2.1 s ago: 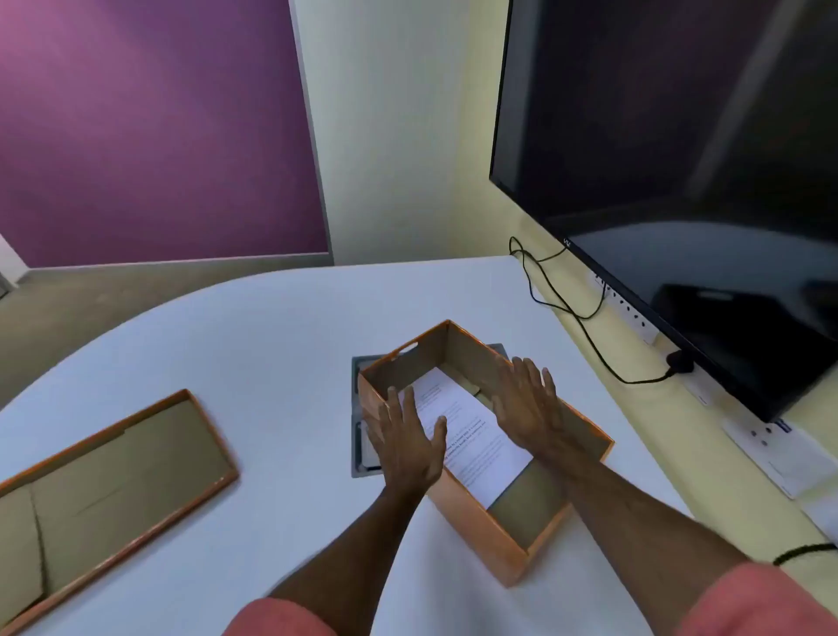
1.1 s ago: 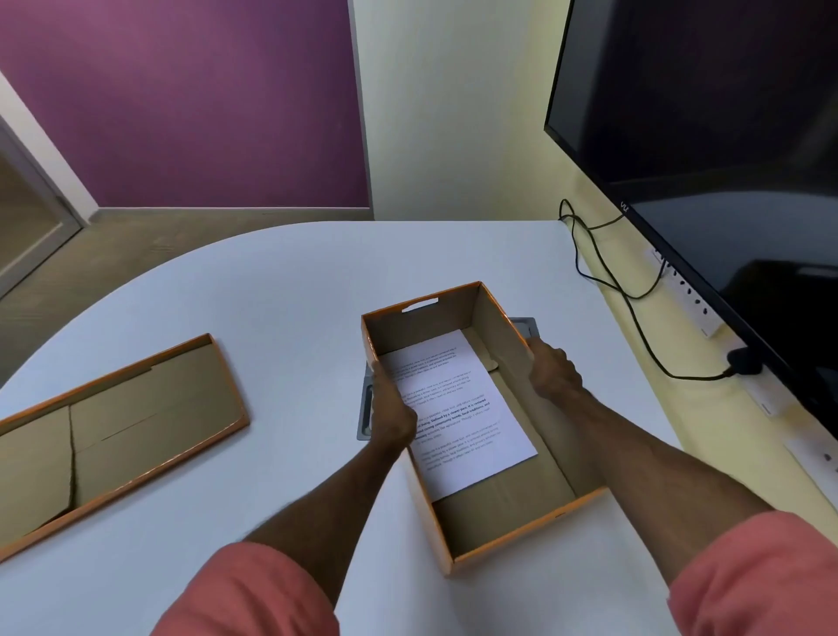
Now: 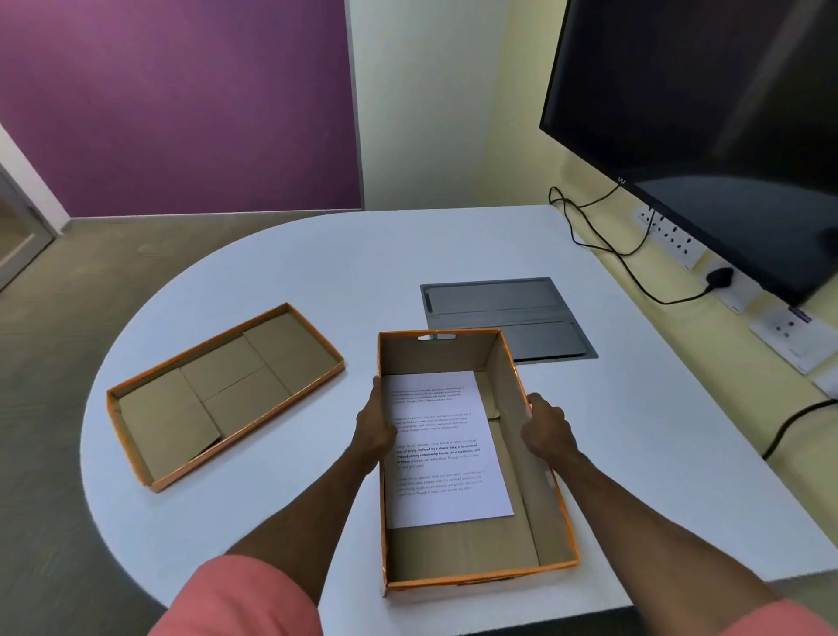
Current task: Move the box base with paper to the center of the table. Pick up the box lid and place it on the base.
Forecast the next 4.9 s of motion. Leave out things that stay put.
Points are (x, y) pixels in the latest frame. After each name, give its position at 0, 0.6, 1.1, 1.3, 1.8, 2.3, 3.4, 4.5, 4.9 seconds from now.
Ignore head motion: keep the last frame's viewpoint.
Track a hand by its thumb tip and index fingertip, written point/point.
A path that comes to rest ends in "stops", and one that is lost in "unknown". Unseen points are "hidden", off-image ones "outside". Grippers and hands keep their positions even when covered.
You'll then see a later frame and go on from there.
orange cardboard box lid: (225, 391) (225, 391) (225, 391) (225, 391) (225, 391) (233, 392) (249, 389) (390, 331) (433, 341)
left hand: (417, 409)/(394, 381) (413, 416)/(385, 386) (361, 406)/(332, 375) (326, 410)/(298, 378) (200, 408)/(181, 380) (178, 382)/(173, 358) (172, 358)/(183, 351) (308, 283)/(317, 285) (365, 284)/(364, 290)
right hand: (530, 429)/(531, 403) (521, 428)/(530, 405) (446, 383)/(467, 362) (391, 383)/(411, 355) (253, 395)/(275, 363) (245, 403)/(278, 378) (286, 390)/(307, 357) (457, 300)/(459, 274) (501, 314)/(512, 287)

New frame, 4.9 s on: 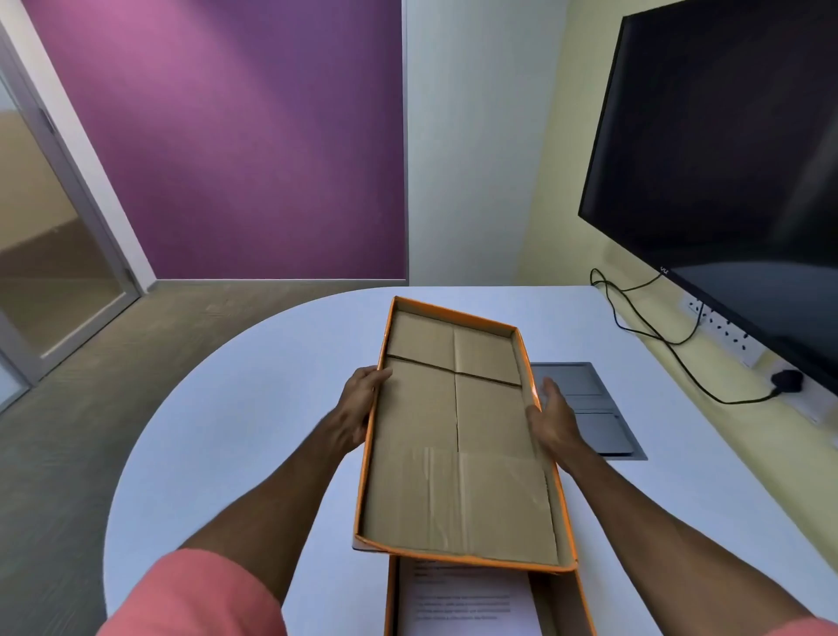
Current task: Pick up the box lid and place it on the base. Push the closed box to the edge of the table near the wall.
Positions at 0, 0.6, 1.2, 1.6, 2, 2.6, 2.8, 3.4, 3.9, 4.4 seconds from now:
orange cardboard box lid: (460, 430) (483, 406) (490, 346) (484, 377) (463, 426) (473, 504) (478, 512) (483, 525) (483, 536) (485, 560)
left hand: (391, 371)/(390, 376) (428, 306)/(439, 338) (393, 331)/(392, 350) (390, 353)/(397, 361) (385, 392)/(369, 388) (399, 463)/(391, 469) (400, 470)/(392, 475) (406, 485)/(398, 484) (405, 491)/(401, 497) (406, 514)/(399, 515)
right hand: (531, 409)/(544, 380) (435, 320)/(418, 340) (496, 287)/(485, 276) (545, 302)/(532, 291) (524, 391)/(523, 388) (515, 470)/(527, 461) (518, 474)/(530, 465) (527, 491)/(545, 474) (530, 502)/(544, 497) (536, 528)/(552, 516)

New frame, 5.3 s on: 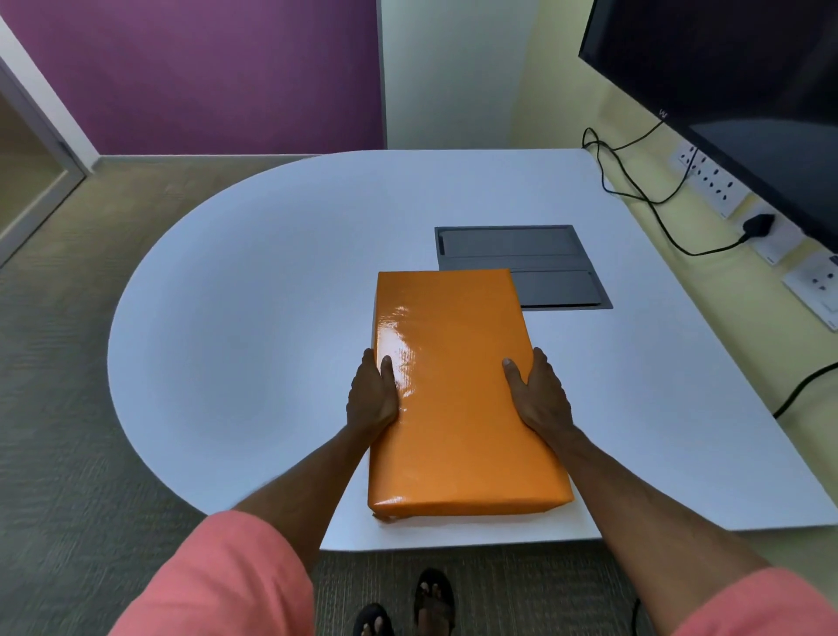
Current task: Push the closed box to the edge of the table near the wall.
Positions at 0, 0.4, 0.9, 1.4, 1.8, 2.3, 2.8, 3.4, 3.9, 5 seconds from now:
orange cardboard box base with paper: hidden hidden hidden hidden hidden (451, 520) (478, 515) (619, 505) (709, 518) (741, 524)
orange cardboard box lid: (458, 387) (458, 392) (458, 395) (458, 391) (458, 392) (451, 391) (488, 383) (643, 374) (729, 383) (754, 392)
left hand: (389, 359)/(372, 350) (421, 332)/(394, 303) (429, 325)/(403, 315) (410, 358)/(363, 340) (403, 363)/(370, 371) (393, 355)/(363, 362) (431, 342)/(398, 348) (587, 339)/(547, 351) (672, 353)/(622, 363) (701, 365)/(644, 370)
right hand: (504, 361)/(534, 350) (470, 325)/(502, 297) (464, 334)/(495, 303) (499, 354)/(541, 340) (501, 359)/(518, 357) (486, 370)/(510, 356) (533, 363)/(553, 352) (699, 356)/(699, 345) (781, 370)/(771, 357) (806, 378)/(798, 364)

